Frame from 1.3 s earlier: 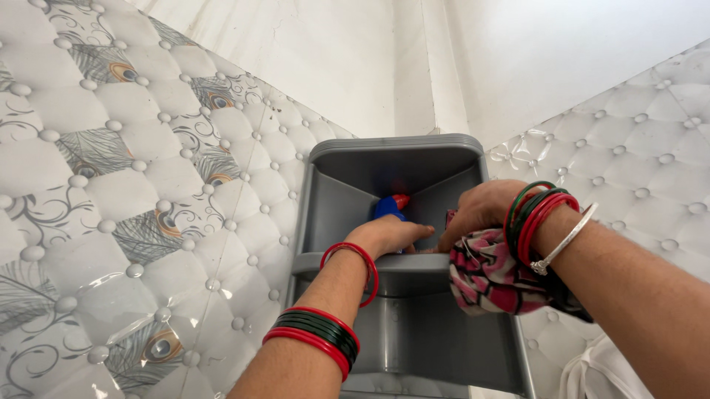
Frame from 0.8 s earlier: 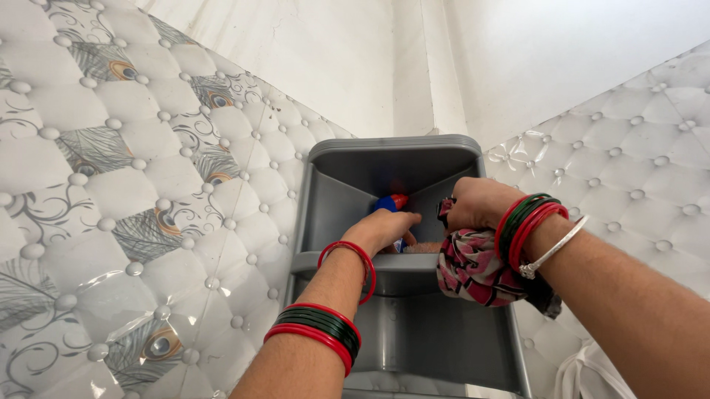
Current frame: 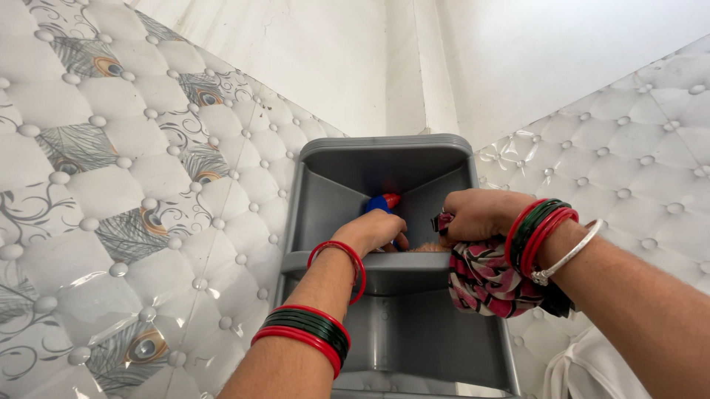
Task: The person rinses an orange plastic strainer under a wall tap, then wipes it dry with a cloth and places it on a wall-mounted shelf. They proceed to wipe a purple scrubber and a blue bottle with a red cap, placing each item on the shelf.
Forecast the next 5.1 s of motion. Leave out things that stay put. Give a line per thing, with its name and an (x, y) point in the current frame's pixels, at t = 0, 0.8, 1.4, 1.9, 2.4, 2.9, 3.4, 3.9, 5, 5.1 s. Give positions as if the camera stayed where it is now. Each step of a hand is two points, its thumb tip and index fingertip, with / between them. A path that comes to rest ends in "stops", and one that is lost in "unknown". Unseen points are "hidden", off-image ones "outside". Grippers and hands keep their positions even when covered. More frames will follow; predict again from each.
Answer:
pink and black patterned cloth: (497, 276) (490, 282) (501, 272) (478, 278) (459, 274) (458, 272) (468, 269) (468, 290) (521, 317) (528, 325)
blue bottle with red cap: (379, 213) (382, 220) (386, 225) (380, 230) (377, 215) (374, 216) (374, 216) (372, 212) (363, 231) (364, 233)
purple scrubbing brush: (428, 248) (428, 248) (422, 250) (412, 252) (395, 252) (387, 252) (401, 253) (398, 253) (425, 251) (427, 252)
left hand: (403, 227)/(410, 246) (390, 232)/(399, 222) (397, 212)/(403, 228) (385, 191)/(382, 217) (409, 207)/(396, 239) (393, 244)/(383, 247) (398, 245)/(381, 243) (396, 240)/(378, 236) (345, 260)/(335, 249) (348, 256)/(336, 246)
right hand: (444, 244)/(453, 229) (440, 242)/(454, 230) (435, 251)/(459, 252) (429, 255)/(448, 255) (412, 242)/(429, 253) (417, 226)/(420, 234) (449, 208)/(444, 216) (416, 253)/(440, 258) (471, 260)/(448, 239) (460, 261)/(462, 248)

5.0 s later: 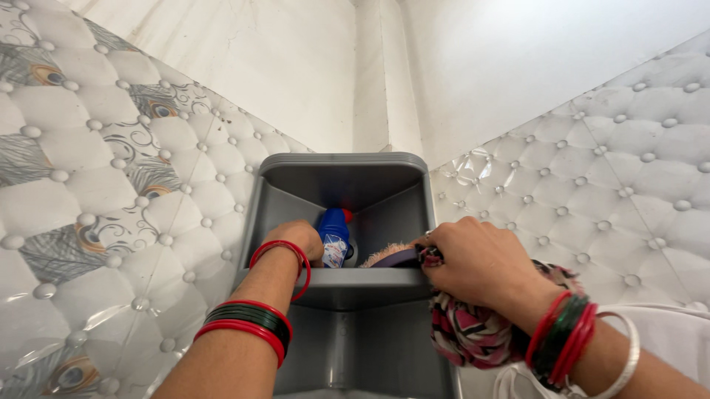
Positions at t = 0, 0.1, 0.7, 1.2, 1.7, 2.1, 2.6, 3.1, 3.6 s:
pink and black patterned cloth: (479, 324) (486, 331) (466, 329) (477, 332) (509, 355) outside outside hidden hidden
blue bottle with red cap: (334, 236) (336, 238) (334, 242) (343, 241) (361, 235) (361, 235) hidden hidden hidden
purple scrubbing brush: (393, 257) (395, 258) (384, 260) (393, 260) (416, 252) (416, 252) hidden hidden hidden
left hand: (317, 264)/(308, 253) (321, 260)/(309, 250) (320, 266)/(311, 263) (327, 260)/(318, 246) (399, 252)/(378, 235) outside/(517, 375) outside unknown
right hand: (435, 268)/(415, 247) (424, 268)/(428, 255) (412, 268)/(415, 258) (427, 276)/(419, 250) (463, 280)/(467, 247) outside/(545, 380) outside unknown

